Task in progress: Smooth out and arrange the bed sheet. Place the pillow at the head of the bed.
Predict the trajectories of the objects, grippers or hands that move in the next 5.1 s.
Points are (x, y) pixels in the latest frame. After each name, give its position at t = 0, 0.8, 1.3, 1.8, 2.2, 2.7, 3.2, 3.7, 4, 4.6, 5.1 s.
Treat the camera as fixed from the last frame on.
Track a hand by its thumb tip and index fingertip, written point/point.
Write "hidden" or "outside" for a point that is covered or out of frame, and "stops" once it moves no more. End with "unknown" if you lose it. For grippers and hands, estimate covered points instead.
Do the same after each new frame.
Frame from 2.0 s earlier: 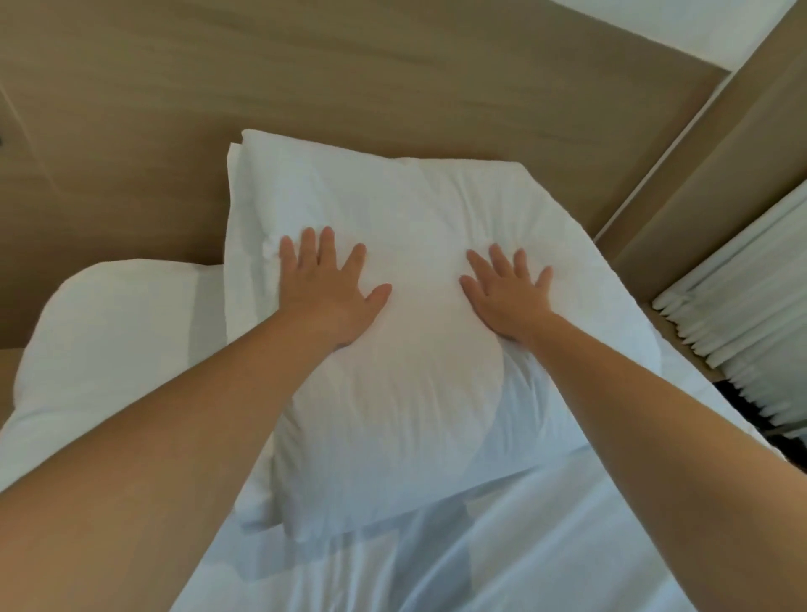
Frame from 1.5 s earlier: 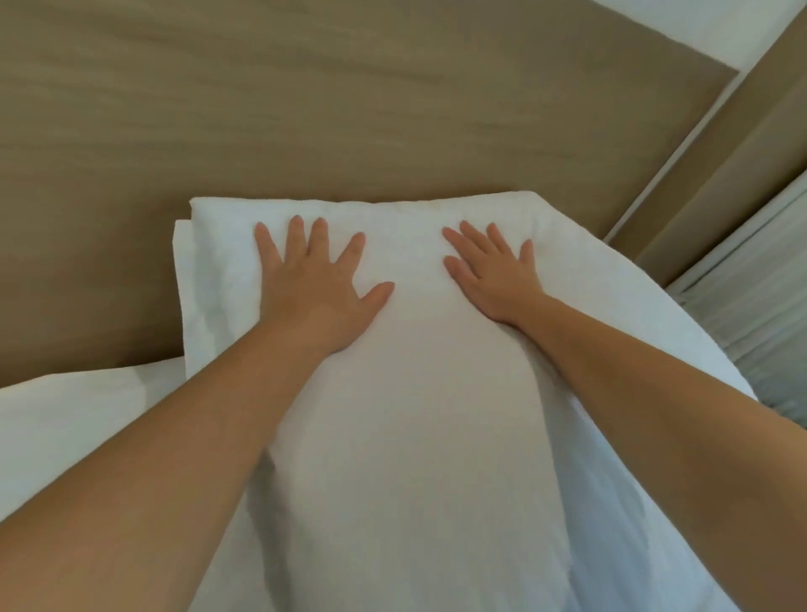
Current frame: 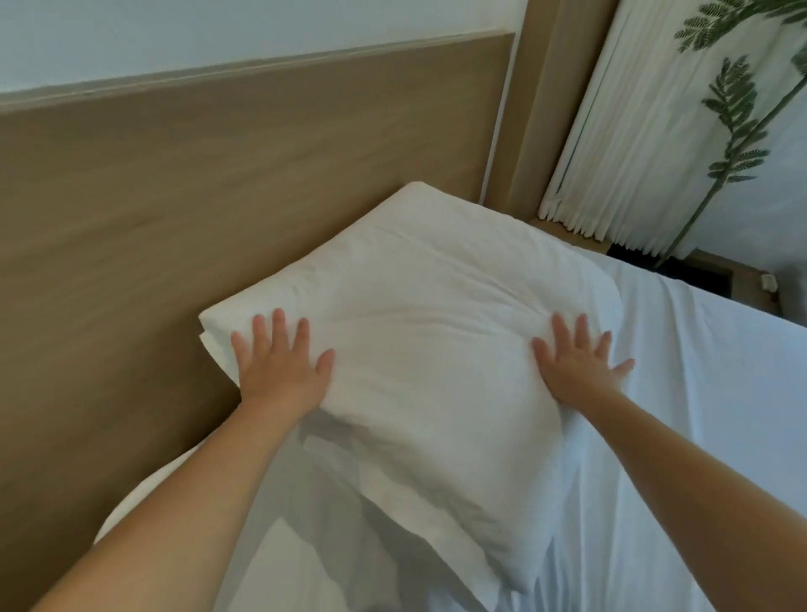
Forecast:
folded white sheet: (429, 360) (418, 371) (421, 352) (433, 339) (423, 335) (421, 357) stops
left hand: (328, 346)/(299, 315) (333, 323)/(316, 285) (424, 259)/(421, 234) (415, 250)/(403, 230) (374, 291)/(365, 267) (342, 478)/(330, 413) unknown
right hand: (540, 339)/(562, 316) (531, 354)/(573, 341) (486, 276)/(507, 252) (529, 290)/(553, 279) (492, 322)/(515, 300) (444, 509)/(458, 434) unknown

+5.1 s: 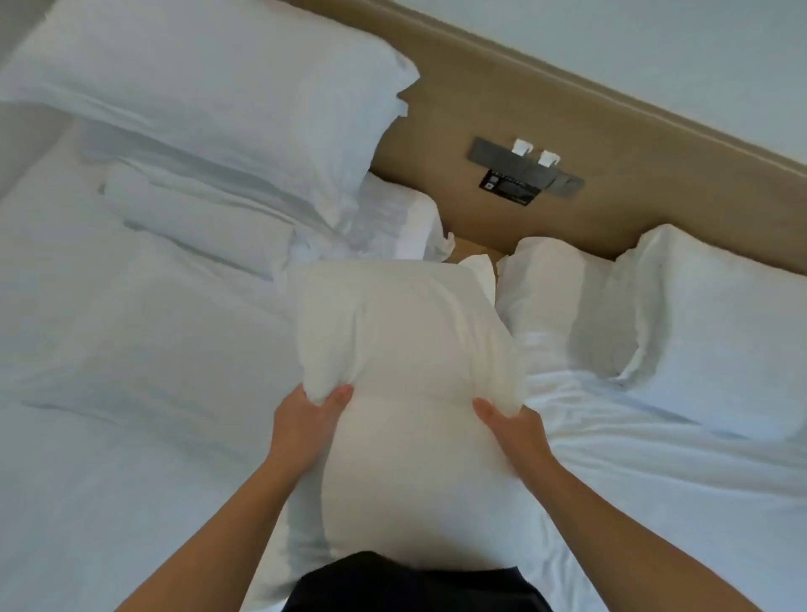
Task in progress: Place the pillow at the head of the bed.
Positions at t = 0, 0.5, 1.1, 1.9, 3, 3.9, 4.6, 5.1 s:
white pillow: (410, 404) (642, 374) outside (782, 301) hidden hidden hidden outside
white pillow: (164, 347) (164, 347) (164, 347) (164, 347) (164, 347) (232, 346) (274, 401) (461, 385)
left hand: (345, 381)/(332, 381) (579, 306)/(557, 292) outside (769, 288)/(786, 271) (414, 340)/(390, 319) (236, 347)/(199, 391) (255, 409)/(256, 425) (393, 352)/(377, 366)
right hand: (473, 399)/(488, 403) (687, 425)/(701, 444) outside (761, 312)/(787, 328) (471, 331)/(474, 303) (265, 327)/(299, 295) (324, 368)/(347, 369) (505, 385)/(521, 398)

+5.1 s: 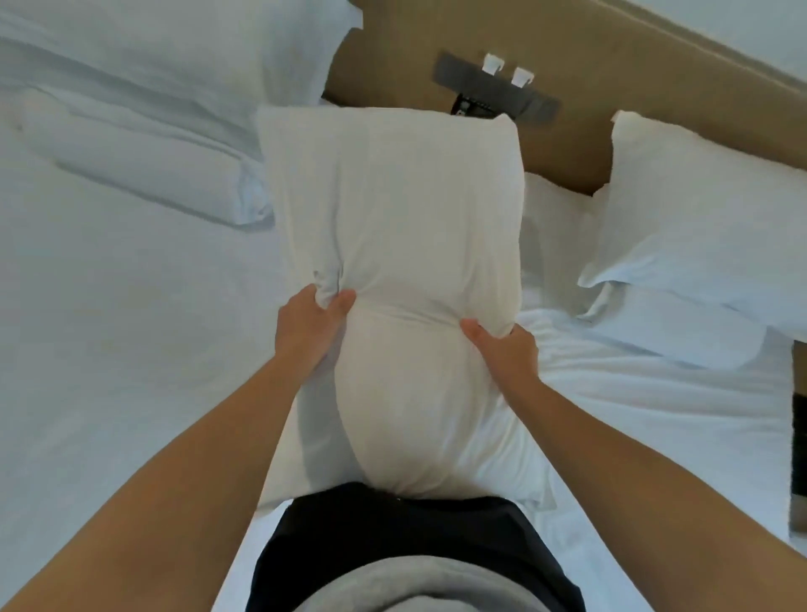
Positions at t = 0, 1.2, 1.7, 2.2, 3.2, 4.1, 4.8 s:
folded white sheet: (681, 326) (681, 326) (681, 326) (681, 326) (704, 345) (674, 343) (693, 351)
white pillow: (403, 309) outside (780, 238) (764, 243) (730, 235) stops
left hand: (346, 288)/(332, 305) outside outside outside (683, 336)/(695, 328) (707, 343)/(727, 337) (755, 358)/(776, 352)
right hand: (463, 317)/(481, 331) outside outside outside (673, 353)/(679, 366) (698, 360)/(704, 372) (740, 387)/(732, 393)

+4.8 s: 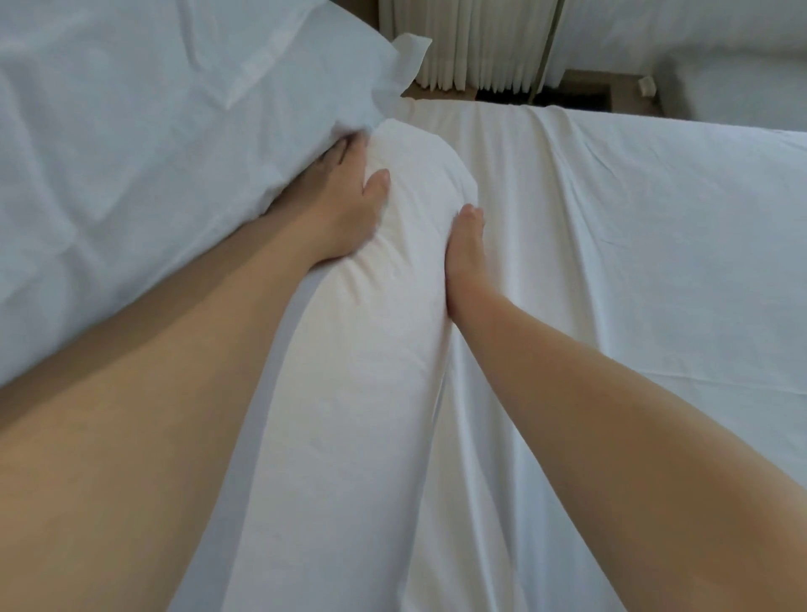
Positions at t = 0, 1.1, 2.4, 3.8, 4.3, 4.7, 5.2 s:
folded white sheet: (372, 341) (391, 295) (389, 311) (354, 415) (370, 441) (299, 459) (321, 376)
left hand: (381, 171)/(357, 127) (398, 134)/(410, 131) (405, 154)/(399, 137) outside/(231, 485) outside outside outside/(192, 496)
right hand: (465, 201)/(470, 209) (459, 132)/(441, 164) (448, 162)/(437, 166) (405, 597)/(438, 485) outside/(387, 577) (335, 572)/(384, 481) (396, 386)/(427, 341)

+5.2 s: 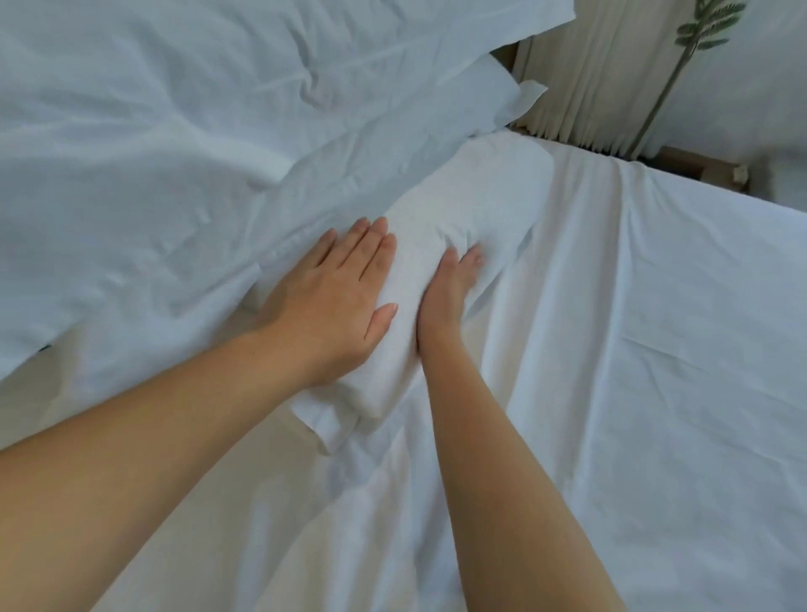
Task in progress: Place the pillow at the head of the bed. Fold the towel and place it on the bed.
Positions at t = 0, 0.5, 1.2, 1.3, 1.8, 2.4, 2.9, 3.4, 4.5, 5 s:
folded white sheet: (429, 246) (442, 276) (447, 280) (445, 279) (453, 249) (476, 247) (476, 247) hidden hidden hidden
left hand: (400, 295)/(390, 222) (458, 228)/(445, 172) (472, 215)/(456, 172) (462, 216)/(451, 173) (407, 285)/(384, 237) (326, 389)/(301, 310) unknown
right hand: (472, 256)/(495, 251) (518, 209)/(532, 210) (540, 207)/(557, 213) (526, 228)/(547, 228) (460, 290)/(486, 278) (409, 340)/(446, 297) outside unknown

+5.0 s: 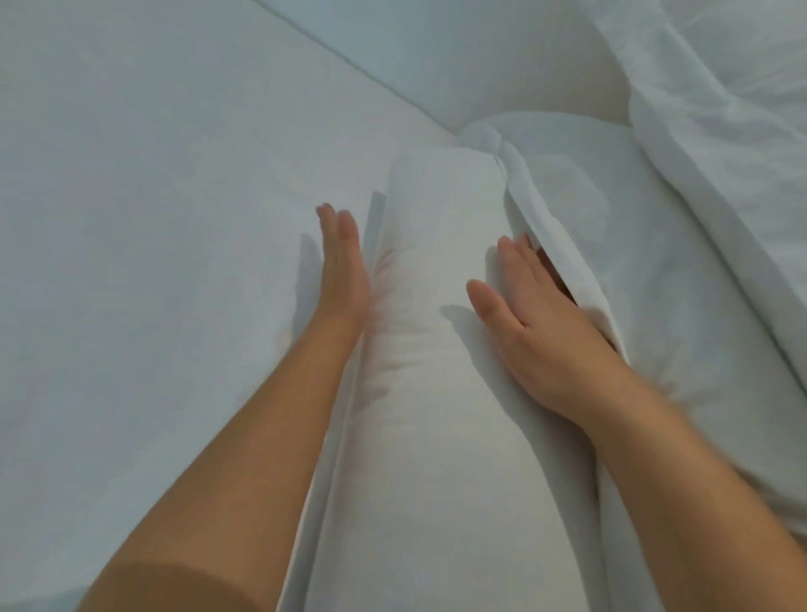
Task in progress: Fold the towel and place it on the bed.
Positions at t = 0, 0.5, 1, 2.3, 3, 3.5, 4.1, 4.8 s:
folded white towel: (441, 379) (446, 352) (457, 328) (453, 370) (465, 402) (477, 418) (438, 408) (400, 413)
left hand: (366, 213)/(351, 213) (411, 203)/(393, 191) (408, 167)/(394, 170) (422, 265)/(413, 237) (416, 339)/(396, 309) (435, 416)/(406, 358) (399, 511)/(359, 435) (406, 525)/(367, 427)
right hand: (474, 282)/(503, 233) (480, 208)/(495, 140) (490, 260)/(500, 201) (481, 266)/(494, 221) (484, 292)/(498, 246) (486, 331)/(505, 277) (368, 394)/(363, 338) (363, 356)/(352, 304)

